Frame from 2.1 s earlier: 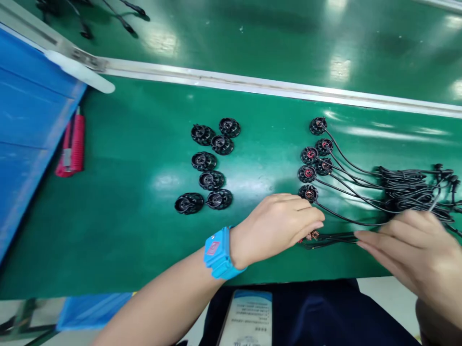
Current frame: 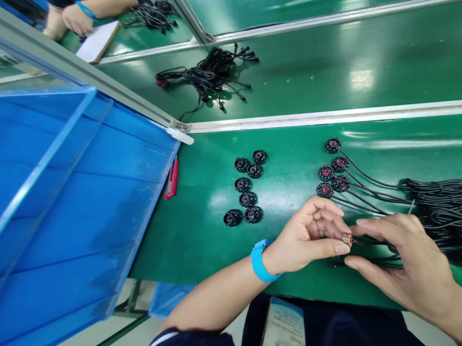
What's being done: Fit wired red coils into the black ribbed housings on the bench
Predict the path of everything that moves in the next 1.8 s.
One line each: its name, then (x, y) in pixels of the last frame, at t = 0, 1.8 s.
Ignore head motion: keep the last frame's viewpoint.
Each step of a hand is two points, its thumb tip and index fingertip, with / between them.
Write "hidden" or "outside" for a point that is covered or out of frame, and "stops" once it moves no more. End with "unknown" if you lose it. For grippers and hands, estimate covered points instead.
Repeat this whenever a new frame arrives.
black ribbed housing: (260, 157) (311, 226)
left hand: (353, 257)/(338, 221) (316, 233)/(335, 215)

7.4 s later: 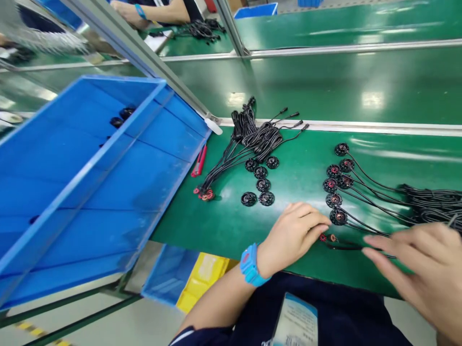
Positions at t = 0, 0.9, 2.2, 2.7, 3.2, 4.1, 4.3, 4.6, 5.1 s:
wired red coil: (323, 237) (325, 246) (344, 268) (349, 265) (343, 261) (457, 247) (388, 263) (363, 248) (363, 251)
thin metal tool: (452, 221) (421, 245) (379, 226) (381, 227) (395, 230) hidden hidden hidden (398, 230)
left hand: (328, 228)/(331, 227) (329, 254)/(327, 231) (345, 280)/(338, 262) (349, 278)/(339, 262) (345, 270)/(335, 256) (348, 255)/(347, 236) (375, 276)/(402, 284) (374, 263)/(370, 250) (366, 255)/(366, 249)
right hand: (375, 251)/(372, 241) (349, 258)/(349, 239) (362, 289)/(351, 271) (357, 269)/(361, 273) (349, 266)/(346, 251) (447, 244)/(432, 257) (397, 262)/(397, 267) (367, 258)/(373, 242) (365, 259)/(369, 252)

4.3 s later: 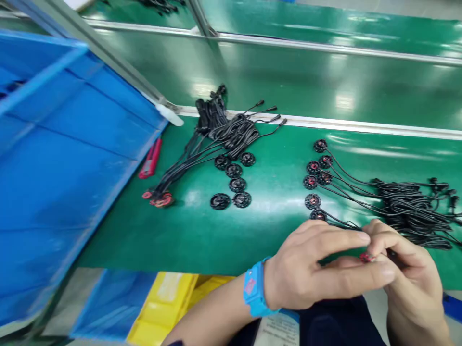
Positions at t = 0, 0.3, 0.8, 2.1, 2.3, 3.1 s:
wired red coil: (367, 258) (344, 246) (344, 249) (344, 253) stops
thin metal tool: hidden hidden (374, 224) (369, 220) (376, 221) (375, 233)
left hand: (356, 272)/(381, 279) (355, 260)/(351, 247) (348, 254)/(346, 246) (349, 271)/(346, 249) (346, 263)/(341, 248) (263, 215)/(255, 197)
right hand: (373, 255)/(373, 259) (346, 254)/(352, 238) (344, 255)/(349, 249) (346, 256)/(350, 250) (347, 254)/(350, 250) (344, 259)/(344, 258)

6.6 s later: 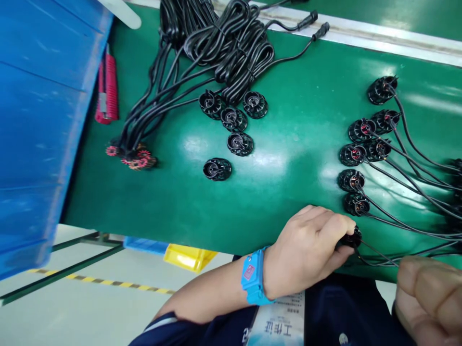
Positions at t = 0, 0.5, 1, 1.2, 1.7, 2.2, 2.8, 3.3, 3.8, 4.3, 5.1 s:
black ribbed housing: (351, 237) (350, 235) (342, 206) stops
black ribbed housing: (217, 169) (217, 169) (217, 169) (217, 169) (217, 169) (217, 169) (217, 169) (230, 172) (336, 248) (341, 253) (341, 252)
wired red coil: (340, 259) (340, 259) (340, 259) (347, 273) (382, 308) (378, 305) (377, 306) outside (376, 287) (369, 284) (351, 260)
thin metal tool: hidden hidden outside (461, 262) outside outside (450, 271) outside outside hidden hidden
left hand: (352, 248)/(353, 235) (351, 247)/(352, 234) (342, 241)/(349, 244) (344, 269)/(353, 259) (393, 335)/(371, 291) (391, 342)/(364, 284) (382, 323)/(367, 272) (247, 198)/(233, 165) (336, 257)/(356, 234) (339, 261)/(357, 241) (346, 264)/(355, 235)

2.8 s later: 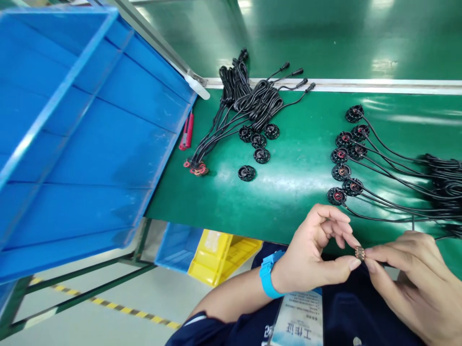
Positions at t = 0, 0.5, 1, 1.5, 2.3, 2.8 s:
black ribbed housing: (247, 173) (254, 175) (334, 229) (338, 231) (338, 231) (342, 231)
wired red coil: (359, 254) outside (364, 251) (358, 252) (342, 234) (345, 233)
thin metal tool: (413, 223) (424, 222) (436, 220) hidden hidden hidden
left hand: (364, 266)/(347, 226) (264, 193)/(256, 165) (336, 239)/(346, 211) (339, 242)/(348, 217) (344, 243)/(347, 215) (347, 243)/(356, 212)
right hand: (372, 258)/(372, 260) outside (374, 256)/(369, 253) (380, 291)/(369, 268) (360, 245)/(355, 238) (362, 246)/(355, 236)

